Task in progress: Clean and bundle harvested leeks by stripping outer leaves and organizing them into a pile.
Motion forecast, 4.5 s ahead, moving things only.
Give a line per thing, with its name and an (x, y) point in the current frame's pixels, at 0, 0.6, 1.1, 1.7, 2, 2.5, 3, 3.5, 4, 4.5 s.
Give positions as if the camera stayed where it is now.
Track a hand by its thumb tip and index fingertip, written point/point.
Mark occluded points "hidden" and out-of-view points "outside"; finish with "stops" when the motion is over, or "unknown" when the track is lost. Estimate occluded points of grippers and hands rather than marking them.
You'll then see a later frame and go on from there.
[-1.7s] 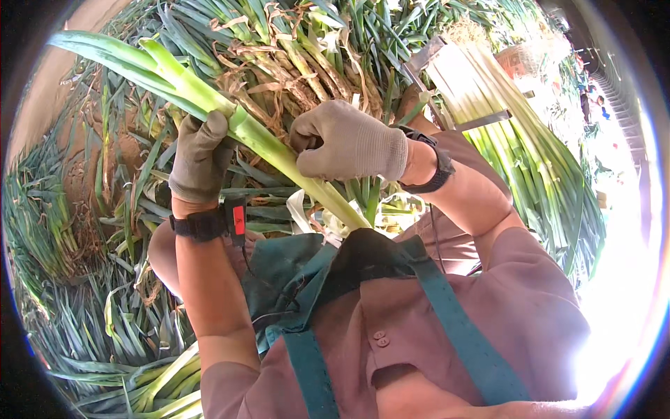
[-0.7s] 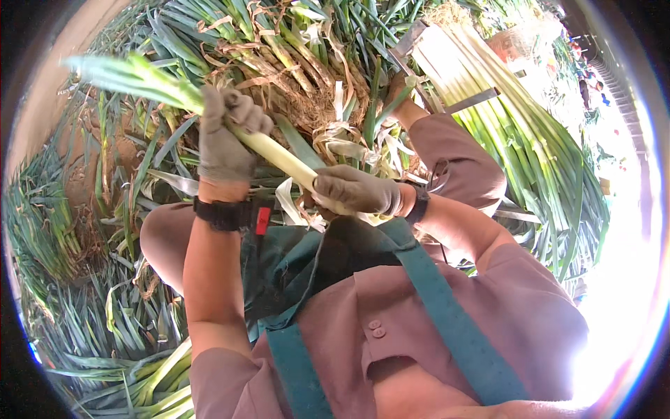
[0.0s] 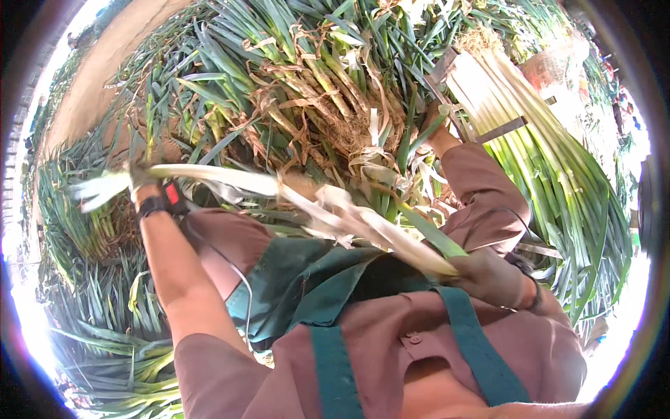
leek with short trimmed leaves: (167, 171) (171, 185) (176, 170) (174, 160) (221, 139) (246, 128) (240, 142) (231, 126) (204, 148) (228, 113)
leek with long full leaves: hidden (265, 97) (263, 91) (233, 88) (227, 126) (258, 125) (274, 135) (274, 86) (322, 44) (260, 108)
left hand: (127, 153)/(135, 154) (115, 171)/(127, 176) (137, 153)/(156, 161) (180, 135)/(185, 137) (237, 116)/(241, 117) (277, 115)/(277, 112) (261, 119)/(260, 109) (268, 106)/(265, 104) (216, 116)/(229, 118) (246, 91)/(250, 90)
right hand: (441, 280)/(439, 267) (353, 186)/(352, 173) (300, 128)/(307, 123) (302, 183)/(309, 171) (324, 220)/(330, 199) (319, 126)/(314, 131) (380, 202)/(386, 169) (314, 166)/(323, 163) (364, 151)/(345, 154) (277, 113)/(288, 104)

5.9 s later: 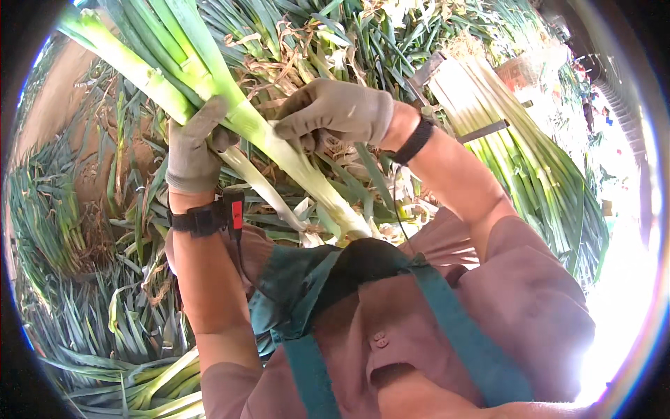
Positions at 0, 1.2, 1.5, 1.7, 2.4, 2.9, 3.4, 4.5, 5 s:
leek with short trimmed leaves: (204, 128) (208, 139) (224, 127) (261, 139) (104, 86) (86, 196) (68, 188) (99, 302) (105, 302)
leek with long full leaves: (249, 124) (249, 126) (267, 117) (281, 125) (151, 95) (118, 187) (90, 152) (115, 262) (133, 259)
left hand: (217, 92)/(222, 92) (221, 99)/(218, 96) (246, 87)/(240, 81) (294, 118)/(284, 104) (127, 60)/(129, 60) (84, 170)/(88, 173) (57, 149)/(62, 158) (91, 281)/(67, 229) (94, 259)/(74, 248)
right hand: (275, 130)/(282, 136) (426, 225)/(422, 213) (313, 157)/(304, 162) (310, 179)/(300, 188) (331, 227)/(301, 208) (483, 270)/(478, 260) (335, 162)/(346, 99) (275, 215)/(277, 197) (290, 222)/(295, 199)

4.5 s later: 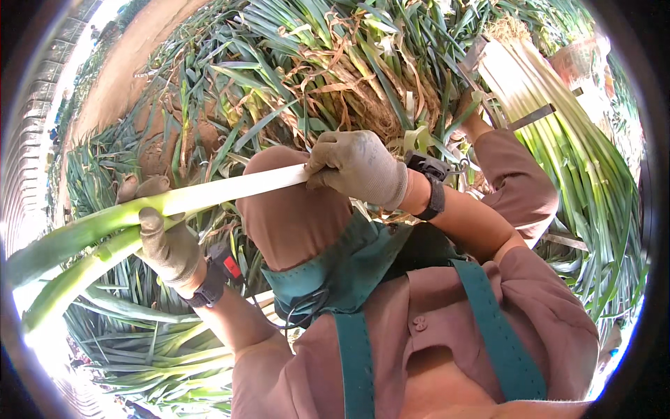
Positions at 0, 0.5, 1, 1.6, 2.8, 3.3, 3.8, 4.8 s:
leek with short trimmed leaves: (147, 233) (152, 237) (169, 223) (180, 233) (155, 289) (149, 291) (158, 174) (415, 56)
leek with long full leaves: (167, 203) (183, 202) (199, 188) (208, 196) (184, 250) (177, 240) (152, 153) (400, 36)
left hand: (143, 212)/(130, 178) (151, 200)/(134, 195) (170, 177)/(165, 181) (183, 185)/(167, 187) (153, 260)/(144, 243) (148, 260)/(144, 243) (204, 160)/(212, 143) outside
right hand: (315, 182)/(317, 167) (324, 188)/(329, 167) (243, 200)/(240, 170) (274, 157)/(278, 145) (425, 106)/(428, 87) (342, 139)/(339, 125) (375, 136)/(378, 127) outside

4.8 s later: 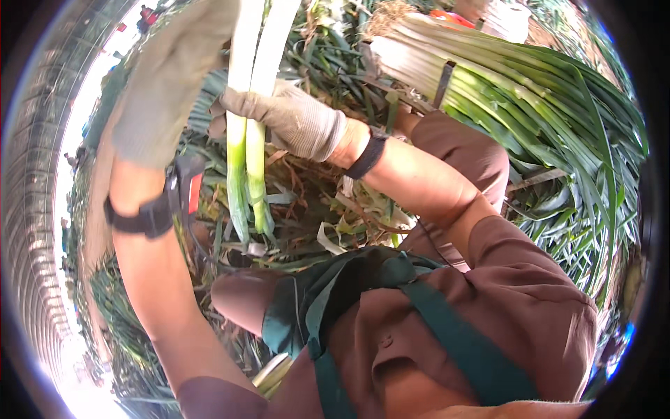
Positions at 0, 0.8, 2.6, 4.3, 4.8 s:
leek with short trimmed leaves: (255, 141) (226, 156) hidden (489, 88) (481, 93)
leek with long full leaves: (237, 136) (202, 166) hidden (494, 79) (486, 85)
left hand: (209, 16)/(215, 12) (194, 48)/(203, 46) unknown
right hand: (229, 93)/(217, 106) (235, 204)/(225, 196) unknown

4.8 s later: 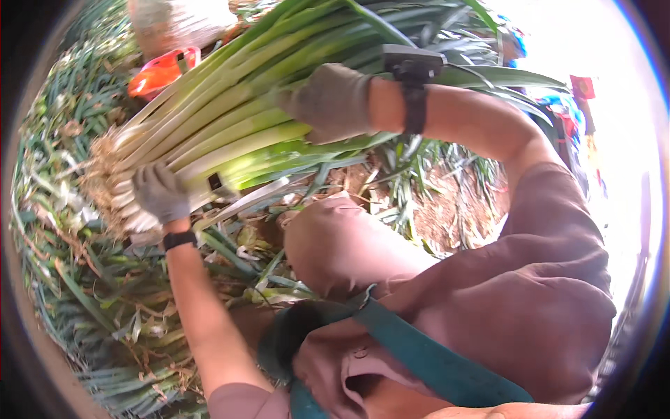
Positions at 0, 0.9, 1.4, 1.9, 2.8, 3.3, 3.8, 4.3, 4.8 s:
leek with short trimmed leaves: (256, 141) (263, 143) (268, 139) (268, 145) (290, 147) (294, 130) (297, 121) (276, 128) (273, 137)
leek with long full leaves: (251, 126) (255, 124) (261, 114) (257, 126) (281, 129) (284, 105) (283, 100) (268, 113) (266, 112)
left hand: (167, 165)/(162, 161) (147, 174)/(145, 167) (135, 173)/(135, 170) (153, 174)/(148, 172) (141, 175)/(144, 175) (155, 164)/(152, 166) (155, 173)/(149, 171) (200, 183)/(188, 167) (185, 188)/(173, 178)
right hand: (320, 133)/(292, 97) (411, 131)/(415, 78) (417, 106)/(426, 66) (399, 110)/(409, 75) (373, 124)/(368, 77) (353, 120)/(336, 66) (343, 110)/(328, 64) (331, 100)/(313, 78) (323, 129)/(293, 114)

